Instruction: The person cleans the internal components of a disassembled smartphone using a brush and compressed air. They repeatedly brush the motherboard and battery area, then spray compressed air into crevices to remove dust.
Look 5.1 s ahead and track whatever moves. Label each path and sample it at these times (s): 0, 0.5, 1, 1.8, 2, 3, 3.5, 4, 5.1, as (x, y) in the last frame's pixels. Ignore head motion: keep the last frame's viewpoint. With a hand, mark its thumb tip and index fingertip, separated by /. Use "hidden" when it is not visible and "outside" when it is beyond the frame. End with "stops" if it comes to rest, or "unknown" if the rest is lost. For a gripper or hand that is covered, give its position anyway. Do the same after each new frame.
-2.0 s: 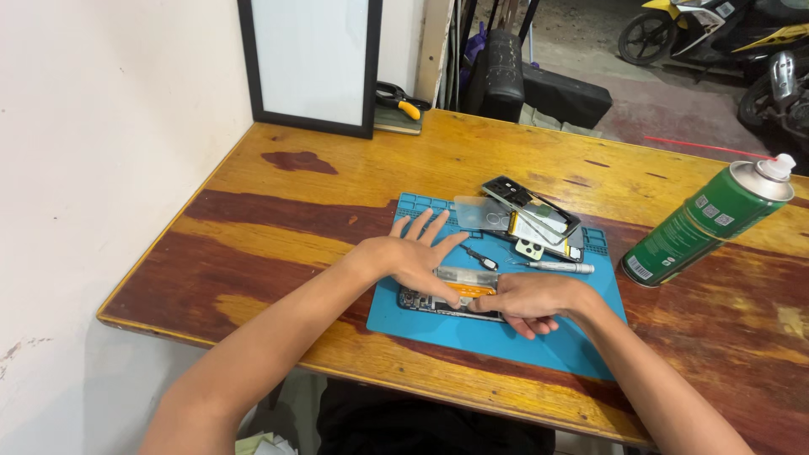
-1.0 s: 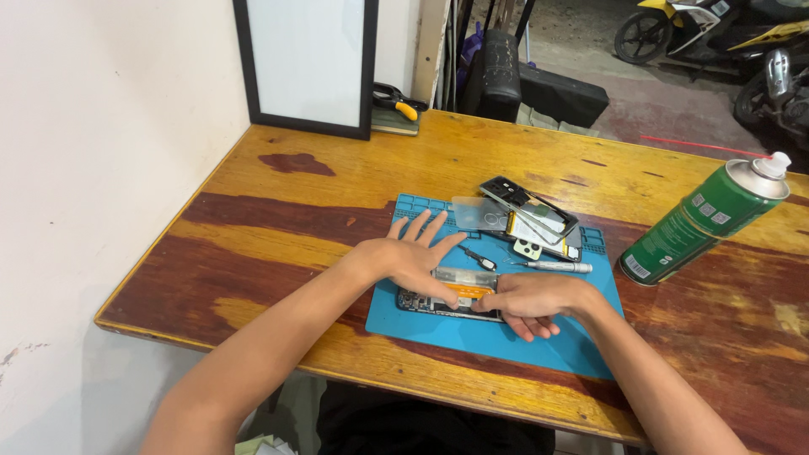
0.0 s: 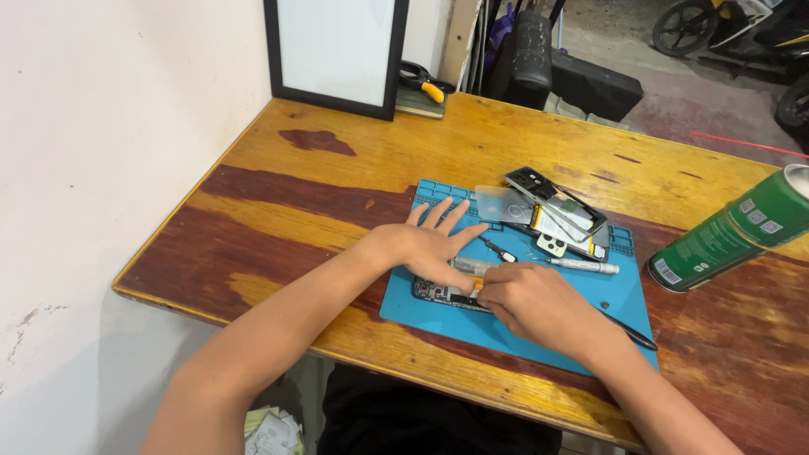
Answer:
left hand: (467, 297)/(482, 226) (470, 293)/(485, 225) (469, 297)/(483, 225) (467, 298)/(485, 226) (467, 298)/(484, 227) (500, 283)/(508, 252) (513, 273)/(514, 256) (516, 267)/(512, 257) (494, 249)/(485, 243)
right hand: (489, 307)/(486, 304) (495, 304)/(494, 296) (495, 307)/(493, 301) (499, 306)/(503, 301) (496, 309)/(501, 300) (516, 274)/(514, 270) (518, 266)/(517, 264) (518, 263)/(517, 257) (484, 306)/(488, 300)

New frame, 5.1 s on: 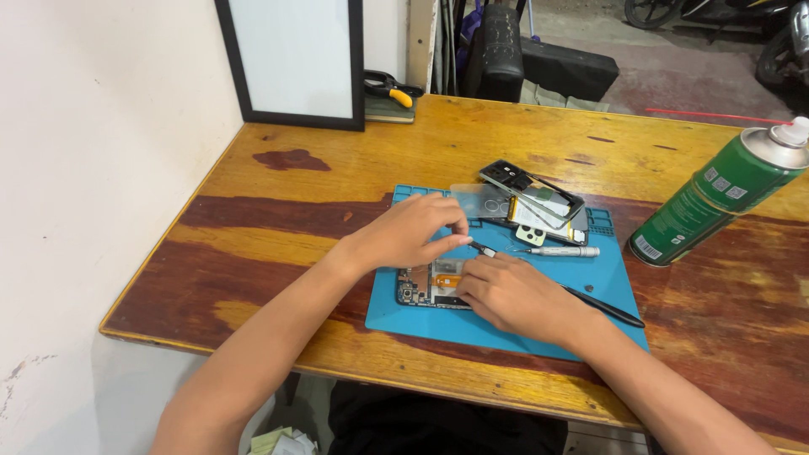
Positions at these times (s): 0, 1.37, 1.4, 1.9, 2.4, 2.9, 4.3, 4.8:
left hand: (467, 244)/(459, 239) (484, 237)/(485, 236) (484, 238)/(484, 237) (474, 220)/(472, 223) (471, 213)/(467, 225) (469, 244)/(463, 238) (486, 239)/(488, 236) (469, 233)/(456, 232)
right hand: (465, 302)/(468, 295) (491, 238)/(496, 244) (490, 238)/(495, 245) (483, 253)/(485, 256) (477, 272)/(478, 268) (469, 304)/(468, 297) (496, 236)/(500, 241) (499, 246)/(510, 246)

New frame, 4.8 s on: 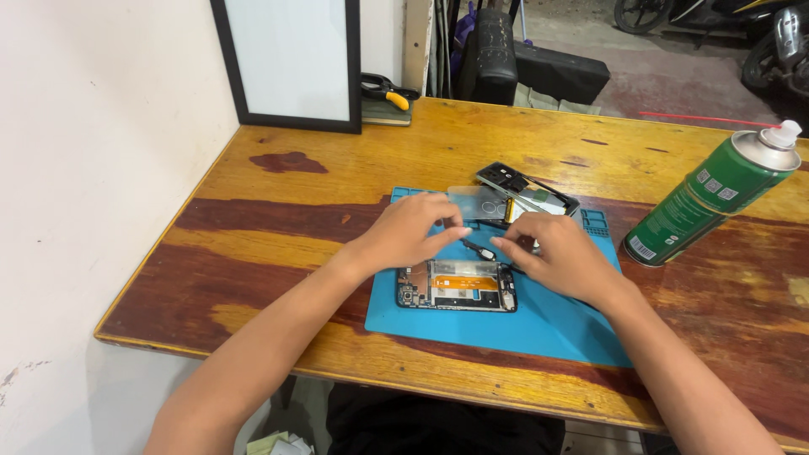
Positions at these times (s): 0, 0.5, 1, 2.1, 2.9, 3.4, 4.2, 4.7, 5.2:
green spray can with red straw: (709, 197) (709, 197) (707, 198) (584, 225) (583, 228) (581, 229) (582, 230) (574, 237) (565, 239)
right hand: (496, 246)/(507, 246) (552, 201)/(564, 194) (794, 146)/(756, 144) (551, 222)/(553, 211) (549, 225)/(553, 212) (549, 226)/(552, 210) (551, 229)/(552, 212) (543, 239)/(544, 221) (534, 242)/(536, 223)

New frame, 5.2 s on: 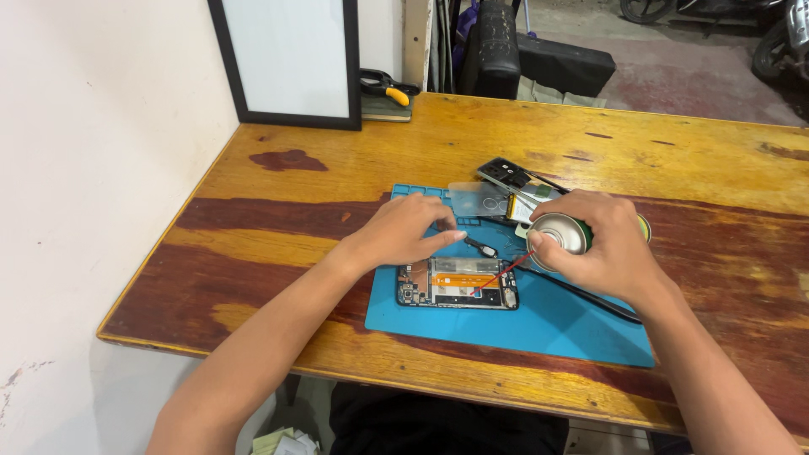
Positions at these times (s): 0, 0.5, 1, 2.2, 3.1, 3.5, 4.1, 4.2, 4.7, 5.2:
green spray can with red straw: (568, 238) (566, 240) (566, 240) (606, 221) (725, 210) (735, 200) stops
black cleaning brush: (575, 291) (575, 291) (575, 291) (575, 291) (575, 291) (575, 291) (575, 291) (575, 288) (548, 272) (535, 278)
left hand: (462, 238)/(449, 233) (462, 238)/(449, 232) (462, 239)/(449, 233) (463, 239)/(450, 234) (459, 240)/(446, 237) (459, 242)/(446, 239) (440, 318)/(458, 256) stops
right hand: (536, 241)/(538, 221) (534, 241)/(537, 222) (534, 236)/(539, 219) (578, 212)/(582, 204) outside/(732, 142) outside/(800, 134) (575, 289)/(564, 273) (563, 297)/(560, 273) (555, 284)/(550, 272) (541, 287)/(524, 278)

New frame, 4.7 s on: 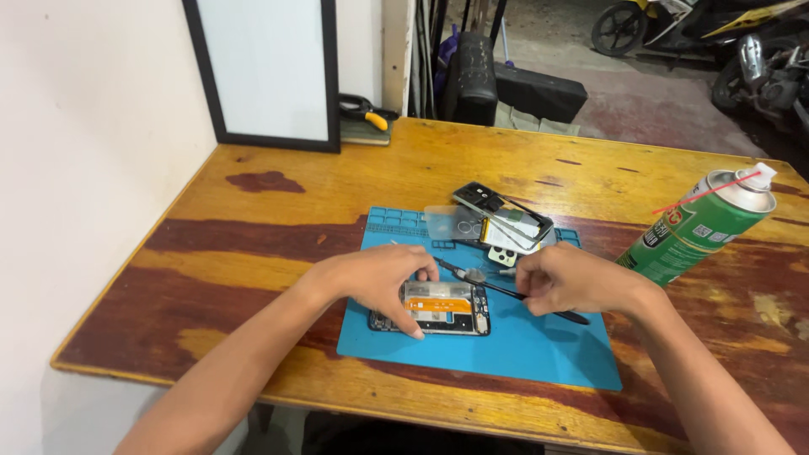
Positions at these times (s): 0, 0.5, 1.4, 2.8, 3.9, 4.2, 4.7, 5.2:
black cleaning brush: (522, 297) (509, 303) (508, 314) (472, 317) (511, 311) (516, 312) (509, 314) (496, 309)
left hand: (414, 337)/(431, 279) (411, 341)/(433, 279) (409, 343)/(432, 280) (391, 344)/(434, 281) stops
right hand: (529, 308)/(525, 296) (515, 311)/(499, 302) (523, 324)/(501, 314) (485, 330)/(459, 316) (516, 325)/(498, 308) (520, 323)/(496, 306) (513, 328)/(492, 310) (521, 323)/(487, 306)

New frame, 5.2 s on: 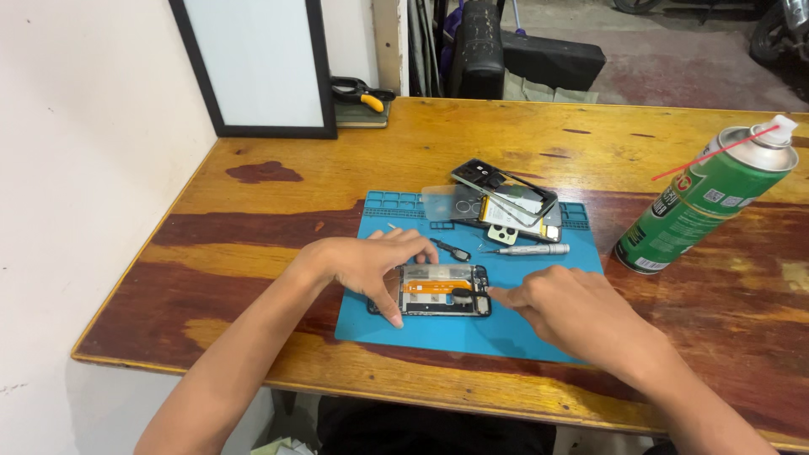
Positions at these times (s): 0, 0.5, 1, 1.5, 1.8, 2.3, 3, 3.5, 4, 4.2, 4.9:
black cleaning brush: (493, 293) (513, 300) (492, 293) (510, 300) (494, 293) (507, 287) (483, 288) (480, 291) (483, 288) (498, 296) (490, 295)
right hand: (522, 306)/(487, 291) (525, 309)/(498, 294) (513, 305)/(491, 290) (517, 308)/(492, 292) (515, 303)/(492, 287) (529, 302)/(503, 284) (524, 304)/(487, 287) (516, 306)/(477, 287) (519, 307)/(484, 289) stops

